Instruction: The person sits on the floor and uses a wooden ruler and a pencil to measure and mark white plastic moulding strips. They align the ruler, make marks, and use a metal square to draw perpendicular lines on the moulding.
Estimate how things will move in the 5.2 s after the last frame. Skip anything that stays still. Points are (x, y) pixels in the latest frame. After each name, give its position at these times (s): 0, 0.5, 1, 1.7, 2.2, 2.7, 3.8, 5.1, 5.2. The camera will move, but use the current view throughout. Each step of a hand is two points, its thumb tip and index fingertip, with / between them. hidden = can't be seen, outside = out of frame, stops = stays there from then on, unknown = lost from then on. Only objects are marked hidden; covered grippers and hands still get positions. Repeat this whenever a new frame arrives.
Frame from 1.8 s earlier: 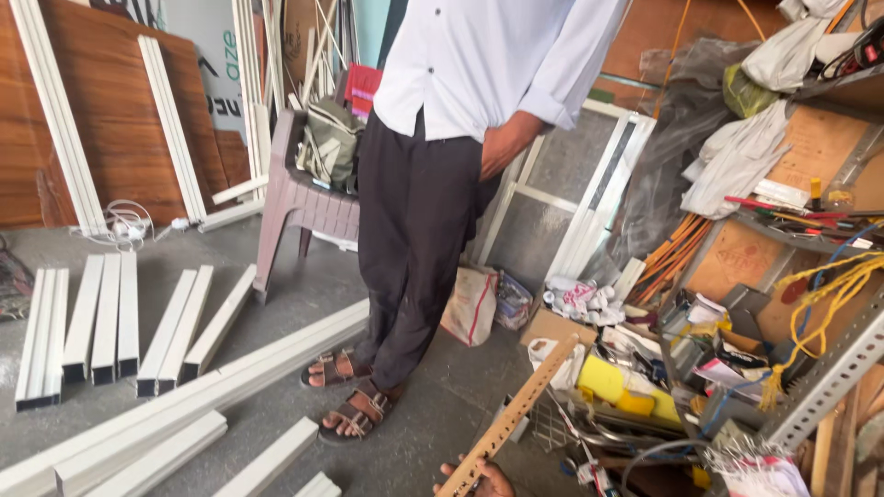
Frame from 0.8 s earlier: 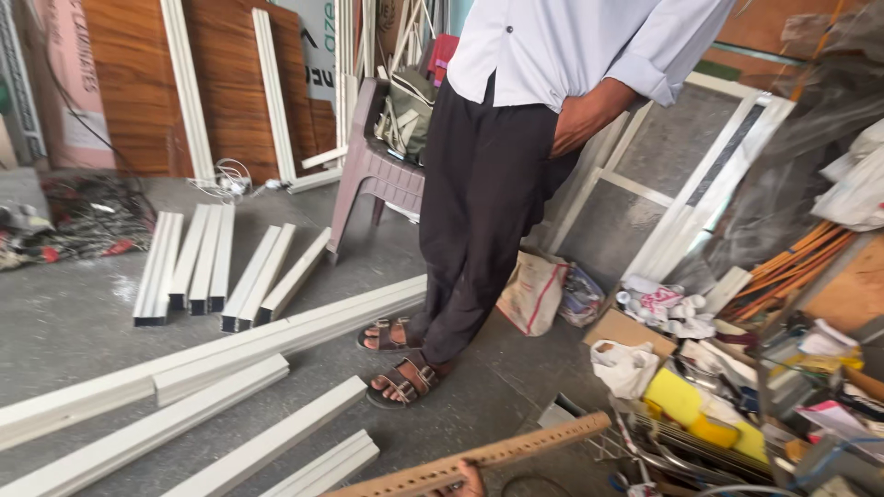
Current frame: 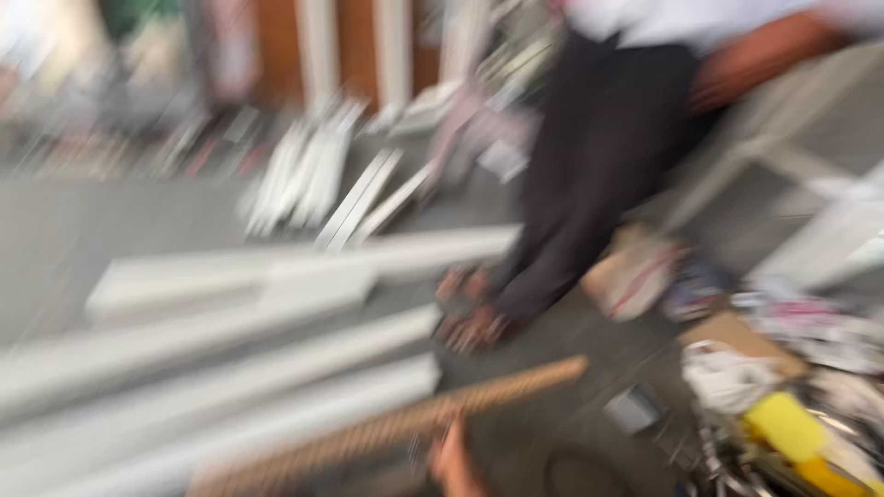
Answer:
wooden strip with holes: (394, 425) (357, 448) (344, 456) (358, 423) (319, 430) (320, 413) (258, 436) (231, 436) (230, 437)
long aluminium strip: hidden outside outside outside outside outside (167, 493) (207, 470) (205, 473)
left hand: (372, 433)/(375, 417) (308, 484)/(306, 477) (308, 479)/(303, 465) (303, 476)/(304, 458) (290, 468)/(293, 437) (291, 477)/(287, 472) (266, 457)/(277, 426) (291, 448)/(290, 427) (291, 451)/(290, 426)
right hand: (469, 371)/(461, 376) (404, 416)/(399, 419) (408, 418)/(401, 422) (417, 403)/(414, 404) (408, 408)/(412, 419) (436, 396)/(432, 365) (433, 409)/(425, 386) (405, 412)/(402, 402) (412, 412)/(409, 400)

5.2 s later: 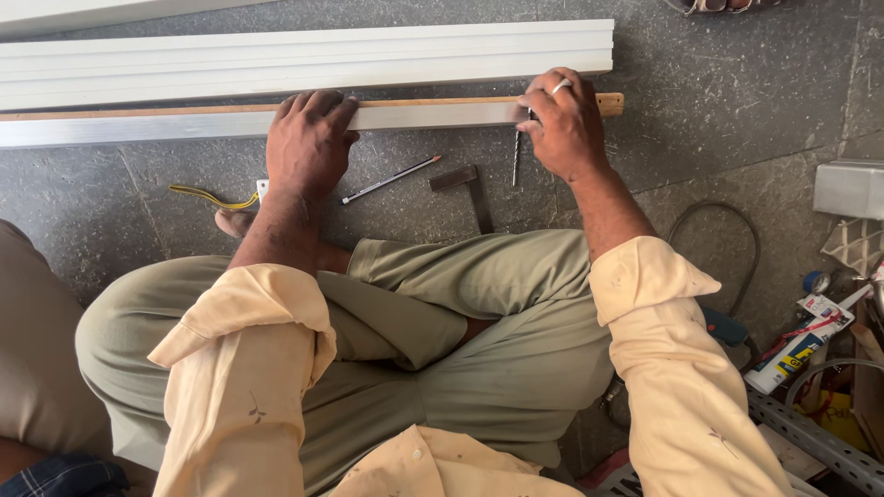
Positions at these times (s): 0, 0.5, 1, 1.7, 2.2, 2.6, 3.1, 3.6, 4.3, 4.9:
wooden strip with holes: (262, 108) (390, 102) (402, 101) (366, 99) stops
long aluminium strip: (256, 124) (368, 116) (364, 117) (363, 113) (310, 113) stops
white tape measure with yellow strap: (262, 191) (262, 191) (262, 191) (262, 191) (306, 197) (335, 173) (435, 206) (435, 209) (376, 168) (292, 115)
left hand: (356, 135)/(355, 101) (359, 133)/(361, 100) (364, 133)/(361, 98) (366, 138)/(361, 96) (336, 177)/(289, 164) (349, 198)/(325, 174) (448, 205)/(445, 182) (451, 209)/(454, 184) (392, 170)/(386, 165) (310, 122)/(297, 109)
right hand: (522, 124)/(524, 106) (597, 124)/(605, 99) (603, 104)/(619, 94) (622, 96)/(620, 89) (627, 111)/(619, 116) (637, 108)/(634, 111) (461, 198)/(457, 181) (457, 202)/(453, 181) (535, 150)/(537, 142) (601, 101)/(606, 96)

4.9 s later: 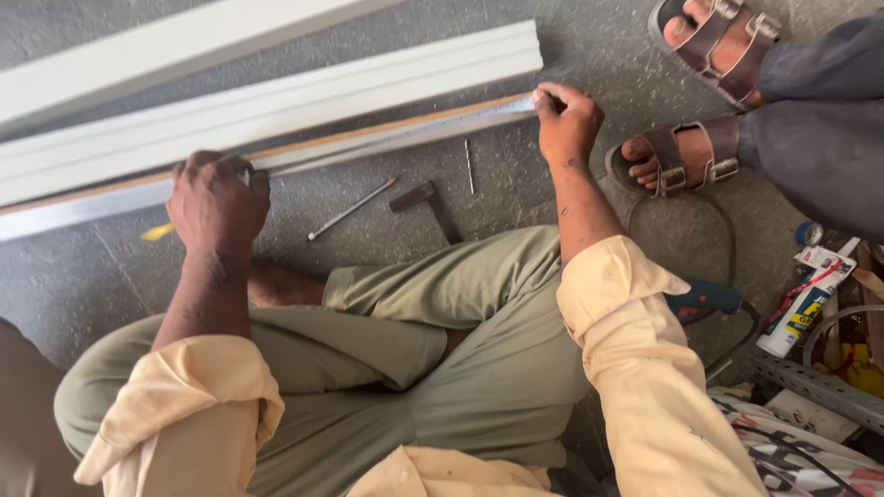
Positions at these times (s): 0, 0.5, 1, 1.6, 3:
white tape measure with yellow strap: (242, 174) (254, 177) (266, 177) (258, 179) (302, 159)
blue and white pencil: (354, 207) (354, 207) (354, 207) (354, 207) (571, 85)
left hand: (261, 177)/(247, 167) (275, 173)/(265, 167) (298, 167)/(288, 160) (303, 174)/(298, 160) (307, 170)/(296, 169)
right hand: (539, 90)/(543, 84) (526, 98)/(533, 88) (527, 99)/(533, 93) (406, 190)/(404, 183) (538, 104)/(553, 101)

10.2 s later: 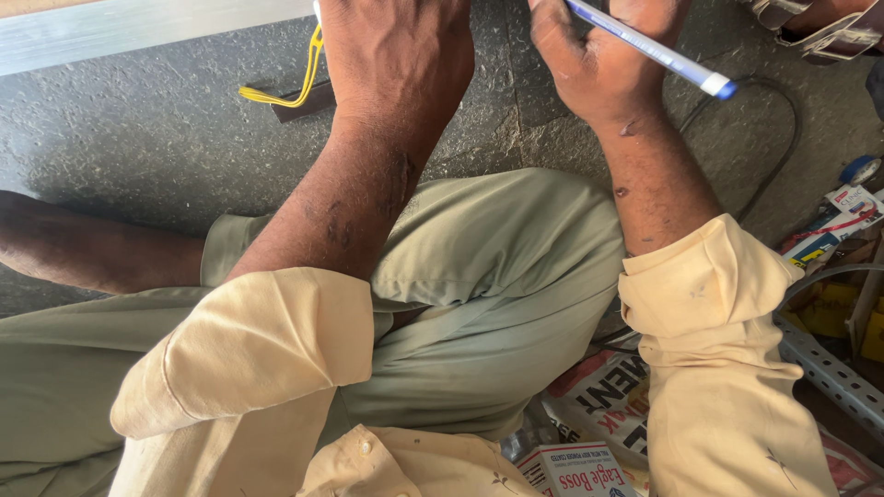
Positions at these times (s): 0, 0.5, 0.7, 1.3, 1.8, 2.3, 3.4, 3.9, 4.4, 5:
white tape measure with yellow strap: hidden hidden (222, 129) (183, 132) stops
blue and white pencil: (711, 97) (793, 166) (689, 182) (677, 156) (691, 147) (710, 127) (619, 33) (596, 96) (603, 107) (723, 88)
dark metal try square: (307, 102) (307, 102) (307, 102) (378, 119) (490, 7) outside outside outside outside (373, 120)

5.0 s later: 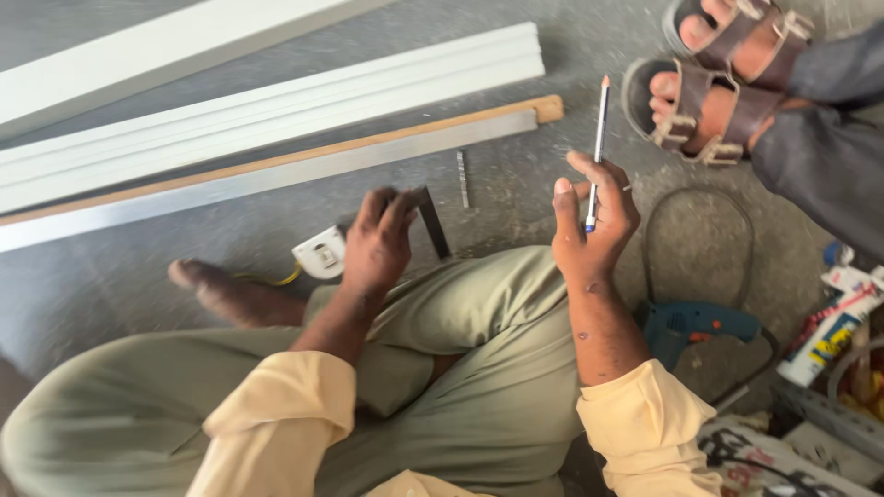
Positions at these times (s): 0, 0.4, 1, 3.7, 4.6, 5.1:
white tape measure with yellow strap: (322, 253) (289, 280) (389, 287) (219, 241) (226, 229) (229, 219)
blue and white pencil: (598, 152) (566, 174) (410, 254) hidden (581, 110) (577, 114)
dark metal try square: (427, 215) (417, 244) stops
left hand: (412, 212)/(411, 194) (346, 254)/(339, 236) (384, 338)/(365, 250) (275, 232)/(266, 224) (263, 228)/(233, 228) (268, 222)/(236, 222)
right hand: (564, 182)/(573, 161) (558, 186)/(550, 178) (401, 283)/(402, 254) unknown

